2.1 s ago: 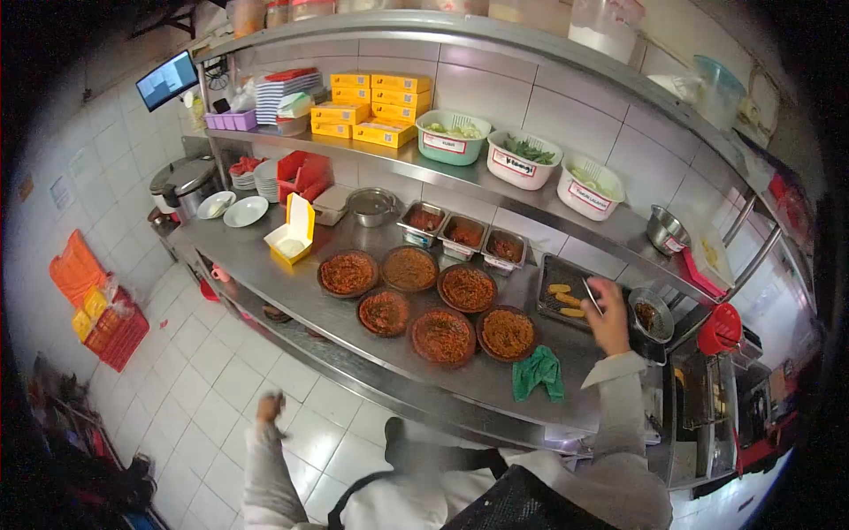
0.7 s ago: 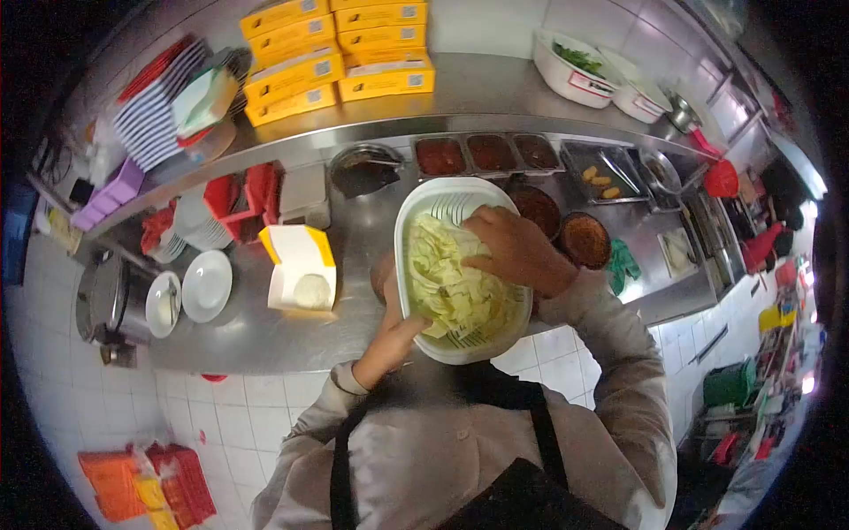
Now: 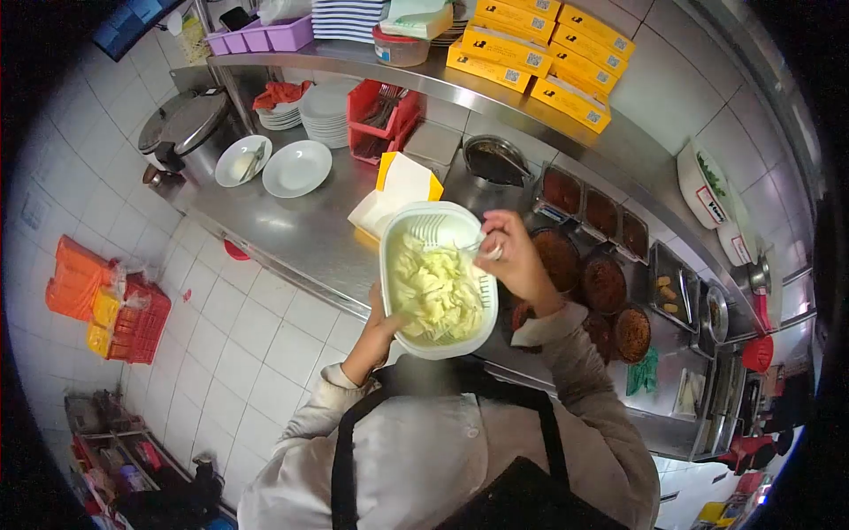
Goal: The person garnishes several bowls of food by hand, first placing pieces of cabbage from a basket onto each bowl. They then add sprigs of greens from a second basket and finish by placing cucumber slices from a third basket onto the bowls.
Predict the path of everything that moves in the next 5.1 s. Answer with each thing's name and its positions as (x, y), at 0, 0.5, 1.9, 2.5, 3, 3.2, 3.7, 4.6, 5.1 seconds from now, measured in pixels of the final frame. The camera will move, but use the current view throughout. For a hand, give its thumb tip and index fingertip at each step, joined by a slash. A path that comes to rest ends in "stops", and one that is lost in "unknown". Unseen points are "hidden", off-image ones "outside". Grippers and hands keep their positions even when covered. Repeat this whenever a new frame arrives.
green and white basket of cabbage: (439, 280) (395, 301) (429, 288) (379, 309) (388, 285) stops
pale cabbage piece: (488, 248) (468, 359) (477, 244) stops
pale cabbage piece: hidden hidden hidden hidden hidden hidden (392, 244) (416, 293) (529, 296)
left hand: (404, 323)/(393, 279) (371, 343)/(355, 312) (397, 315)/(384, 282) (343, 327)/(342, 303) (345, 287)/(344, 284) (336, 274)/(336, 272) (374, 267)/(366, 252) (408, 293)/(405, 291) (524, 288)/(518, 282)
right hand: (476, 265)/(481, 245) (458, 373)/(457, 368) (410, 290)/(407, 262) (381, 267)/(383, 260) (396, 274)/(387, 255) (366, 281)/(357, 270) (396, 253)/(395, 249) (418, 293)/(414, 288) (536, 297)/(542, 289)

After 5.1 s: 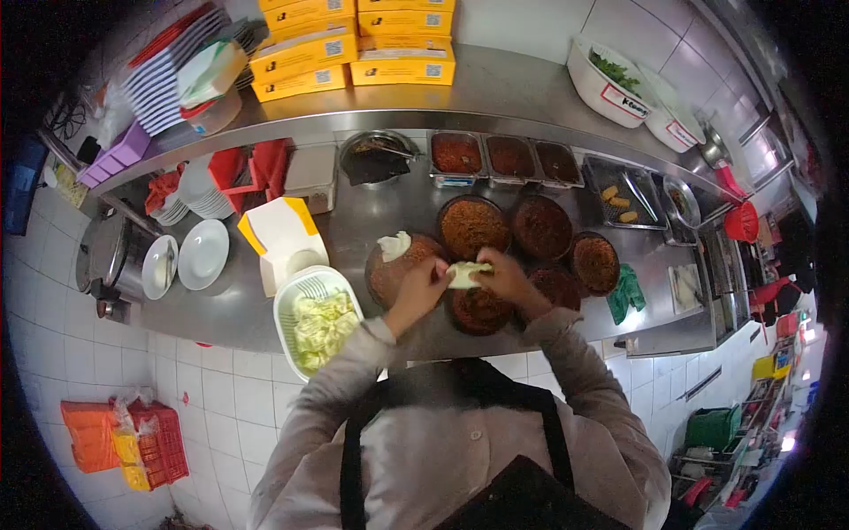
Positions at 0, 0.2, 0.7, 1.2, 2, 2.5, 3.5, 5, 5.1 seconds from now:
pale cabbage piece: (466, 274) (476, 222) (466, 203) stops
pale cabbage piece: hidden hidden hidden hidden hidden hidden (274, 327) (523, 283) (536, 266)
left hand: (452, 274)/(444, 270) (468, 224)/(458, 220) (440, 208)/(434, 206) (465, 197)/(435, 179) (407, 356)/(404, 346) (305, 354)/(293, 343) (280, 337)/(273, 332) (523, 298)/(523, 301) (534, 281)/(533, 283)
right hand: (470, 276)/(474, 264) (484, 224)/(489, 208) (478, 201)/(486, 181) (325, 177)/(321, 163) (300, 327)/(296, 323) (316, 316)/(313, 308) (335, 330)/(321, 315) (534, 282)/(528, 292) (548, 270)/(543, 273)

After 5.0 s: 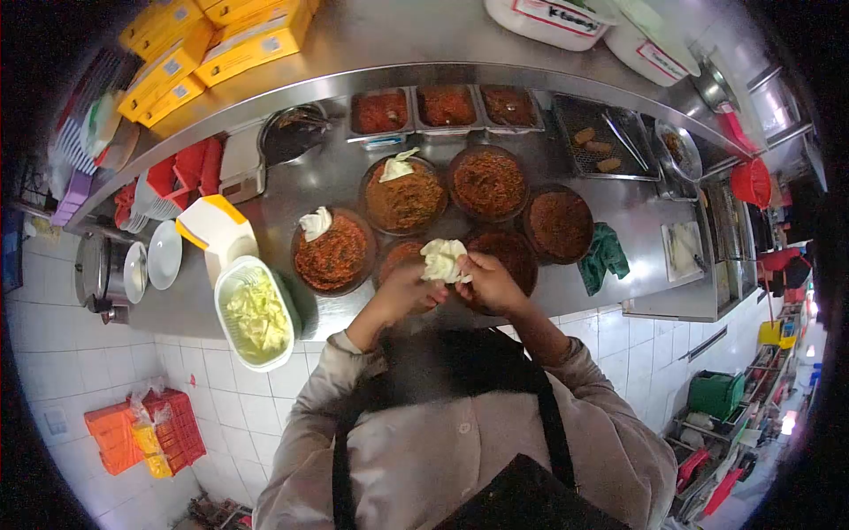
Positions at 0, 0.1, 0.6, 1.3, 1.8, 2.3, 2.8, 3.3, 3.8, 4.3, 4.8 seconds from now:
green and white basket of cabbage: (256, 313) (256, 313) (256, 313) (256, 313) (256, 313) (256, 313) (256, 313) (256, 313) (256, 313) (256, 313) (268, 327)
pale cabbage piece: (443, 260) (463, 236) (485, 159) stops
pale cabbage piece: hidden hidden hidden hidden (231, 304) (305, 322) (376, 311) (389, 271) (401, 246) stops
left hand: (440, 280)/(444, 282) (461, 256)/(462, 257) (362, 240)/(353, 232) (253, 307)/(224, 301) (224, 317)/(223, 313) (301, 332)/(295, 326) (366, 324)/(355, 310) (386, 278)/(373, 268) (380, 263)/(354, 248) (252, 352)/(239, 366) (278, 367)/(268, 356)
right hand: (459, 258)/(454, 268) (481, 240)/(478, 243) (498, 156)/(505, 152) (342, 271)/(348, 262) (251, 318)/(247, 301) (304, 322)/(302, 310) (383, 314)/(381, 306) (406, 293)/(400, 271) (413, 254)/(412, 241) (388, 248)/(396, 244) (247, 320)/(242, 309)

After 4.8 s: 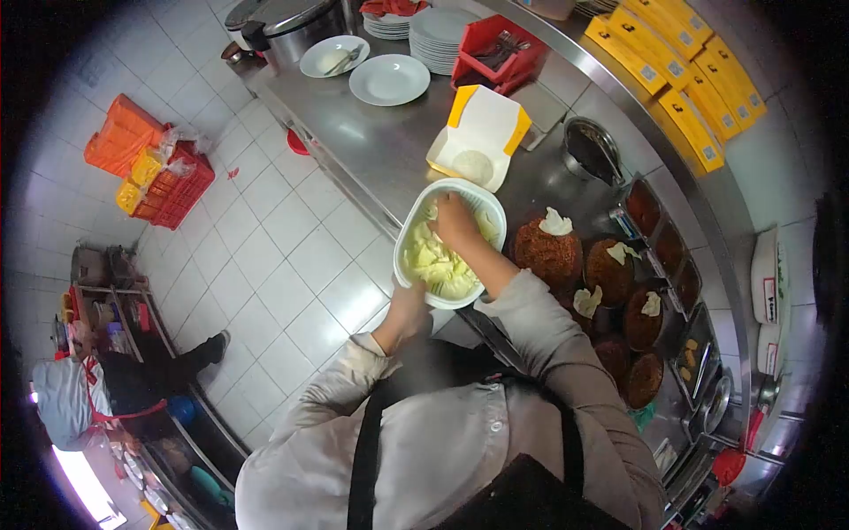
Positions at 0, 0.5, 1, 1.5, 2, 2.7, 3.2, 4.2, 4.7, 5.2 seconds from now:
green and white basket of cabbage: (450, 244) (473, 277) (576, 364) (575, 369) (578, 371) (601, 390) (602, 386) (609, 362) (687, 410) (761, 417)
white basket of leafy greens: (768, 278) (768, 278) (768, 278) (768, 278) (768, 278) (768, 278) (768, 278) (768, 278) (768, 278) (766, 253)
pale cabbage piece: hidden (519, 246) (648, 362) (618, 345) (623, 358) hidden hidden hidden (603, 348) (603, 348)
pale cabbage piece: hidden hidden hidden hidden hidden (637, 383) (660, 405) (650, 361) stops
left hand: (421, 280)/(413, 259) (440, 315)/(422, 287) (538, 398)/(535, 383) (539, 404)/(532, 385) (540, 403)/(531, 378) (568, 411)/(564, 383) (571, 407)/(570, 389) (580, 398)/(570, 376) (638, 439)/(657, 408) (784, 268)/(758, 231)
right hand: (436, 218)/(440, 205) (522, 246)/(519, 234) (657, 370)/(668, 359) (624, 352)/(635, 353) (630, 359)/(633, 362) (640, 382)/(643, 376) (665, 405)/(669, 401) (679, 390)/(685, 381) (665, 449)/(677, 435) (751, 439)/(752, 435)

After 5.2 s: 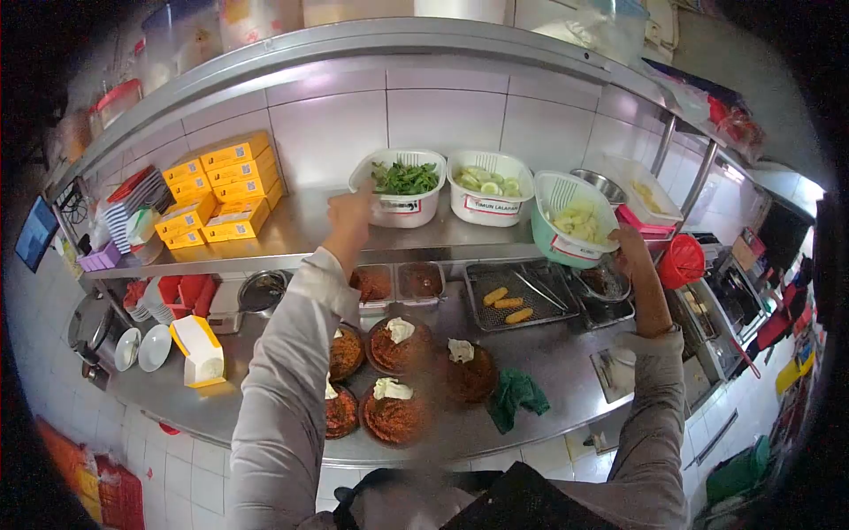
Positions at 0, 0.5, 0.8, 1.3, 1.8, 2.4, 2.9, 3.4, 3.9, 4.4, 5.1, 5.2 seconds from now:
green and white basket of cabbage: (574, 220) (541, 194) (483, 185) (467, 198) stops
white basket of leafy greens: (399, 187) (367, 203) (305, 216) (233, 348) (237, 421) (199, 420) (195, 414) (195, 415) (200, 421) (188, 423) (199, 417) (207, 417)
green herb sprig: hidden hidden hidden hidden hidden hidden hidden hidden (194, 388) (262, 359) stops
left hand: (370, 181)/(343, 201) (341, 209)/(346, 214) (283, 229)/(292, 230) (229, 398)/(234, 384) (249, 468)/(229, 446) (207, 462)/(202, 441) (205, 453)/(198, 433) (207, 455)/(200, 436) (211, 460)/(204, 443) (202, 461)/(193, 447) (211, 456)/(201, 438) (218, 456)/(205, 436)
right hand: (610, 233)/(607, 231) (574, 200)/(575, 197) (520, 187)/(519, 187) (339, 287)/(331, 277) (238, 390)/(233, 382) (220, 402)/(219, 397) (218, 408)/(216, 404) (204, 411)/(196, 397) (194, 383)/(191, 379) (266, 363)/(266, 358) (214, 382)/(216, 379) (236, 393)/(239, 389)

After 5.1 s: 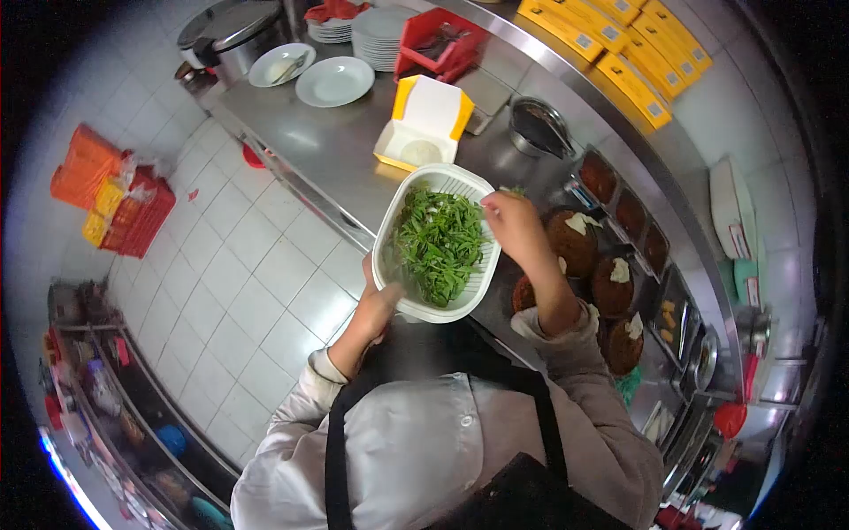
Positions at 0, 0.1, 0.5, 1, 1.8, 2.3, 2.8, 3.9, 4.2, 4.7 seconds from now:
white basket of leafy greens: (436, 242) (451, 250) (479, 265) (510, 259) (520, 221) (517, 220) (528, 251) (572, 291) (566, 295) (567, 299)
green herb sprig: hidden hidden hidden (545, 242) (585, 212) (578, 223) hidden (583, 227) stops
left hand: (399, 291)/(385, 249) (411, 296)/(397, 251) (432, 304)/(423, 256) (465, 291)/(461, 245) (486, 255)/(474, 215) (485, 257)/(467, 221) (486, 284)/(477, 239) (544, 328)/(530, 292) (541, 336)/(524, 306) (541, 335)/(528, 315)
right hand: (486, 207)/(486, 203) (484, 227)/(490, 224) (514, 246)/(516, 245) (549, 250)/(552, 243) (586, 220)/(591, 218) (579, 234)/(580, 228) (562, 241)/(565, 237) (628, 279)/(625, 274) (630, 275)/(629, 271) (633, 268)/(631, 267)

